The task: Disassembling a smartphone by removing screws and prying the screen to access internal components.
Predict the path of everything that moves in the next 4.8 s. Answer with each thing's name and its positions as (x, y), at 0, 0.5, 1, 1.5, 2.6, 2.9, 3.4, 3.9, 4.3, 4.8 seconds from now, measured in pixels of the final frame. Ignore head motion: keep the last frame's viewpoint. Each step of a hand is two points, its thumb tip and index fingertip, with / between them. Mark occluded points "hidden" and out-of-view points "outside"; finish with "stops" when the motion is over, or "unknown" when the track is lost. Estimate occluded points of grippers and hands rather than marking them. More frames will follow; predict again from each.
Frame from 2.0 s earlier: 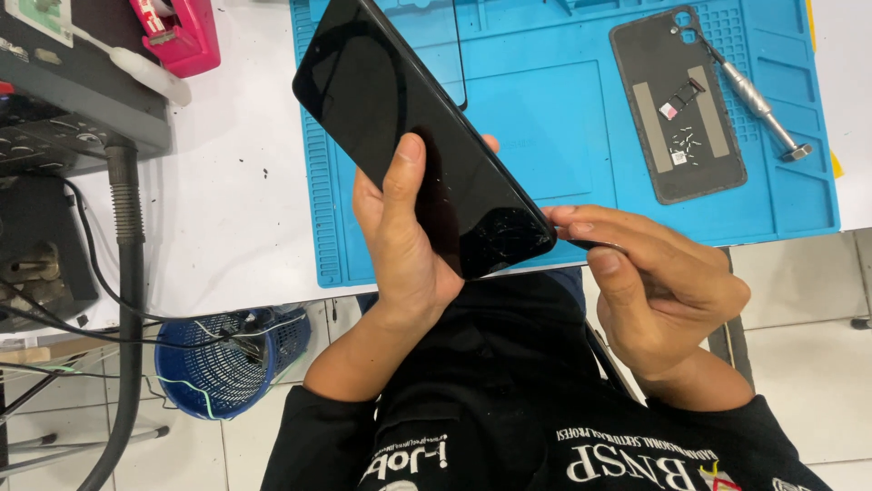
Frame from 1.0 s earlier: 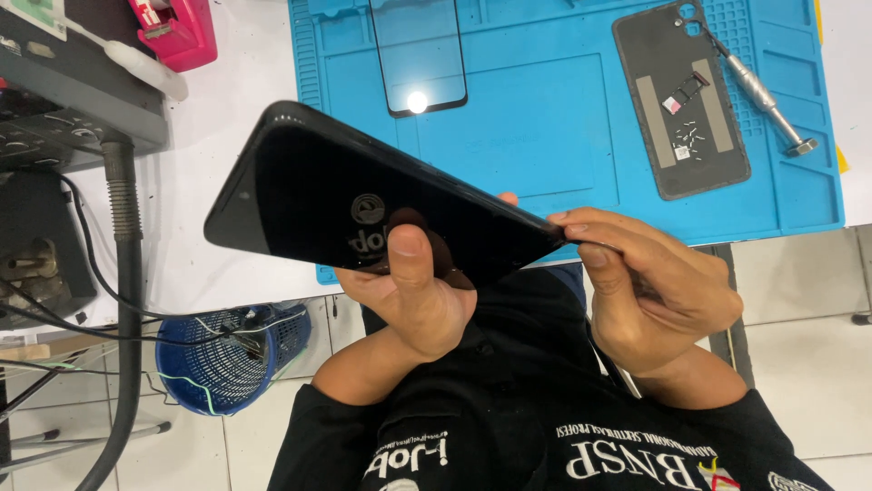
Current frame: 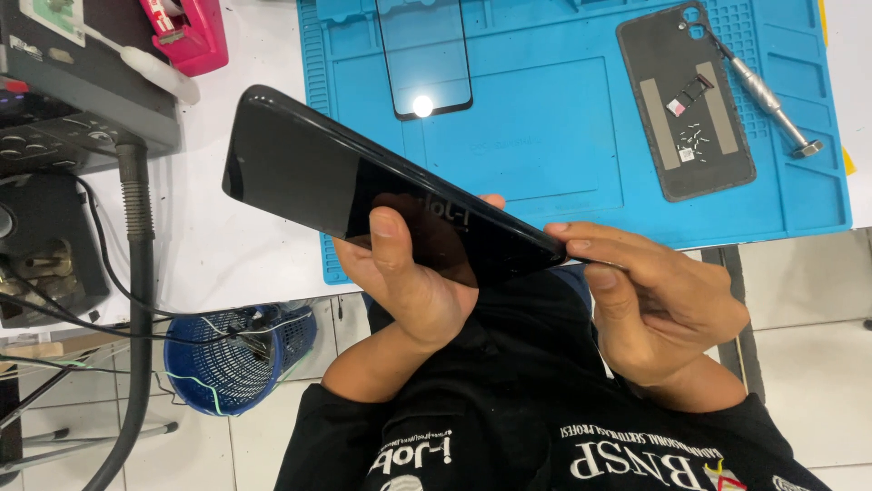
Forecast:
black smartphone: (384, 188) (382, 200) (387, 229) (387, 251) (457, 196) (457, 197) (459, 170) (452, 158) (474, 165) (496, 193)
metal prying pick: (586, 261) (593, 270) (593, 261) (570, 249) (574, 226) (598, 257) (600, 200) (586, 175) (586, 175) hidden
left hand: (385, 212)/(369, 165) (383, 224)/(395, 189) (383, 253)/(338, 186) (396, 273)/(349, 213) (476, 218)/(455, 206) (476, 219)/(457, 203) (465, 184)/(461, 161) (458, 158)/(456, 139) (481, 171)/(468, 152) (502, 195)/(494, 162)
right hand: (595, 260)/(581, 244) (601, 266)/(586, 252) (601, 254)/(594, 242) (592, 239)/(581, 241) (585, 225)/(562, 211) (598, 255)/(566, 228) (619, 193)/(590, 192) (574, 147)/(592, 135) (557, 198)/(553, 182) (549, 209)/(571, 121)

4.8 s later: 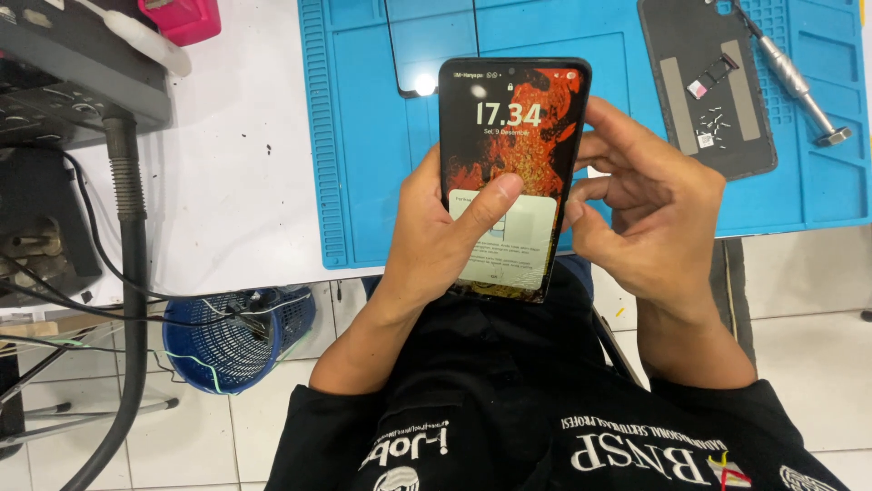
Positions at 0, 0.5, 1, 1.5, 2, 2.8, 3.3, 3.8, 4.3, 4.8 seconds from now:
black smartphone: (507, 177) (519, 195) (532, 208) (500, 142) (627, 106) (580, 125) (571, 119) (620, 106) (672, 106) (647, 117)
left hand: (515, 179)/(506, 143) (522, 194)/(516, 155) (540, 218)/(529, 169) (504, 154)/(493, 119) (609, 268)/(598, 161) (590, 288)/(588, 218) (555, 279)/(562, 223) (585, 137)/(610, 52) (611, 121)/(660, 31) (591, 103)/(579, 86)
right hand: (562, 196)/(591, 101) (582, 172)/(599, 78) (617, 155)/(613, 104) (533, 209)/(604, 75) (626, 240)/(588, 91) (631, 234)/(553, 102) (592, 233)/(548, 106) (543, 230)/(670, 58) (572, 233)/(718, 69) (563, 234)/(686, 73)

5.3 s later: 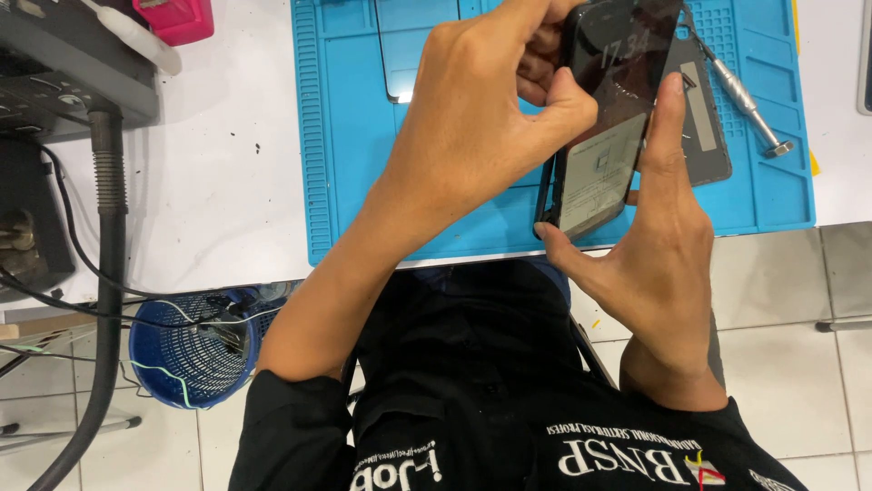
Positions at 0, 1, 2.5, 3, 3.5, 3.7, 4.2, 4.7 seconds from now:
black smartphone: (609, 116) (580, 118) (505, 175) (567, 125) (659, 131) (677, 130) (759, 139) outside
black plastic phone midframe: hidden hidden hidden hidden (600, 137) (593, 138) (637, 123) (673, 116)
black loudspeaker module: hidden hidden hidden hidden hidden hidden (705, 256) (817, 287)
left hand: (558, 89)/(592, 26) (502, 84)/(511, 103) (432, 153)/(475, 136) (530, 163)/(548, 19) (628, 168)/outside (637, 128)/outside (714, 38)/outside (769, 55)/outside
right hand: (537, 223)/(674, 95) (538, 223)/(639, 98) (548, 205)/(561, 173) (547, 213)/(630, 113) (604, 256)/(620, 118) (671, 252)/(645, 124) (782, 254)/(726, 137) outside

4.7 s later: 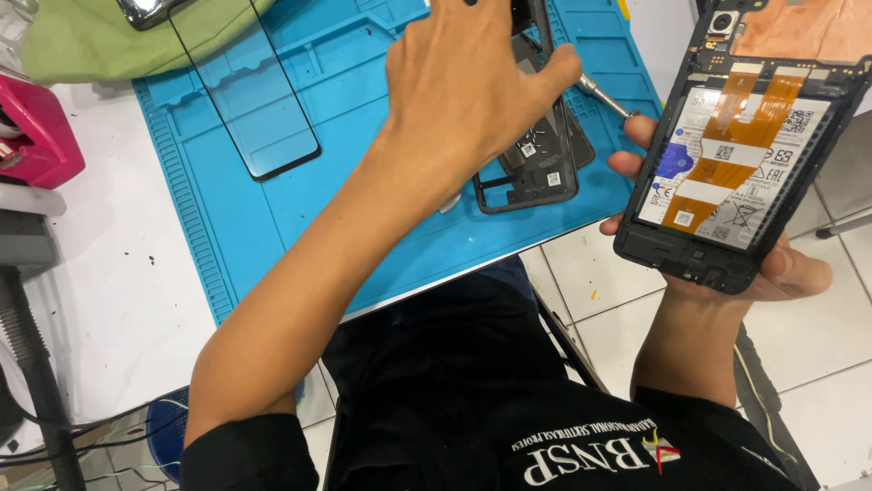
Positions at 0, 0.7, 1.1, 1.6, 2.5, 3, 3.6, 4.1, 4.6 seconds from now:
black smartphone: (738, 136) (679, 142) (481, 157) (326, 192) (338, 203) (325, 208) (300, 212) (281, 220) (272, 224)
black plastic phone midframe: (525, 116) (527, 126) (500, 106) stops
metal tweezers: hidden hidden hidden hidden hidden hidden (484, 41) (462, 231) (423, 252)
black loudspeaker module: (681, 259) (648, 266) (520, 265) (409, 267) (383, 276) (369, 285) (372, 271) (365, 270) (365, 268)
left hand: (562, 48)/(518, 1) (572, 27)/(489, 25) (357, 122)/(424, 93) (217, 180)/(322, 105) (264, 183)/(356, 139) (256, 187)/(345, 145) (229, 221)/(300, 148) (213, 243)/(277, 158) (208, 259)/(265, 161)
right hand: (766, 258)/(717, 101) (727, 250)/(647, 116) (566, 163)/(456, 137) (456, 185)/(385, 212) outside unknown

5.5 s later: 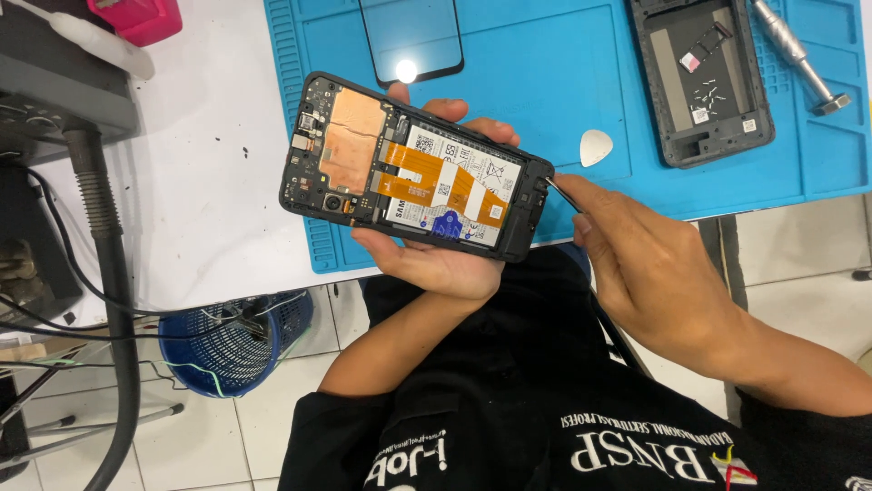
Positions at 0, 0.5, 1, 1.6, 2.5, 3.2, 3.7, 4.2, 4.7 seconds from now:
black smartphone: (416, 169) (403, 161) (402, 159) (411, 153) (418, 146) (419, 147) (426, 146) stops
metal tweezers: (568, 199) hidden hidden hidden (601, 170) (759, 152) (565, 265) (555, 266) (609, 261)
black loudspeaker module: (526, 211) (512, 203) (501, 199) (558, 192) (622, 144) (662, 3) stops
left hand: (355, 230)/(398, 96) (342, 210)/(386, 90) (338, 202)/(380, 90) (340, 183)/(398, 84) (349, 178)/(403, 77) (344, 178)/(409, 72) (351, 165)/(430, 69) (357, 163)/(436, 68) (356, 159)/(439, 67)
right hand: (585, 225)/(563, 179) (580, 218)/(542, 169) (579, 208)/(540, 164) (587, 198)/(547, 155) (590, 174)/(607, 172) (651, 133)/(666, 119) (532, 212)/(538, 196) (543, 201)/(542, 201) (562, 210)/(566, 168)

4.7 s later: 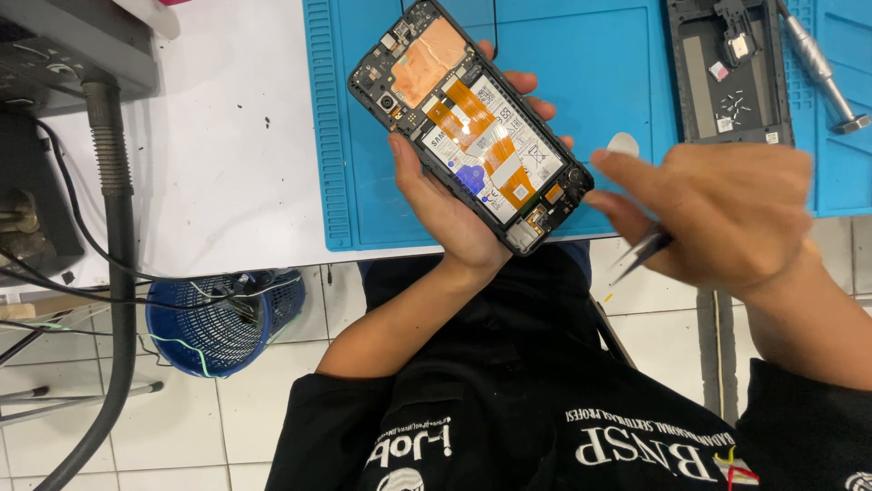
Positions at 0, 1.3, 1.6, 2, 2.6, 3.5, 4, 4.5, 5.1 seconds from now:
black smartphone: (470, 128) (562, 150) (559, 151) (563, 152) (569, 156) (565, 153) (580, 159) (552, 143) (555, 133)
metal tweezers: (640, 255) (652, 91) (631, 122) (613, 127) (611, 120) (644, 122) (643, 120) (777, 77) outside
left hand: (394, 135)/(486, 50) (511, 121)/(614, 128) (513, 118)/(611, 146) (521, 122)/(611, 112) (522, 123)/(616, 146) (517, 122)/(615, 144) (537, 127)/(627, 150) (495, 112)/(604, 99) (510, 128)/(594, 95)
right hand: (597, 202)/(604, 161) (605, 111)/(612, 91) (612, 111)/(580, 111) (633, 134)/(572, 106) (624, 112)/(580, 109) (638, 123)/(599, 107) (654, 132)/(614, 110) (716, 100)/(716, 32) outside

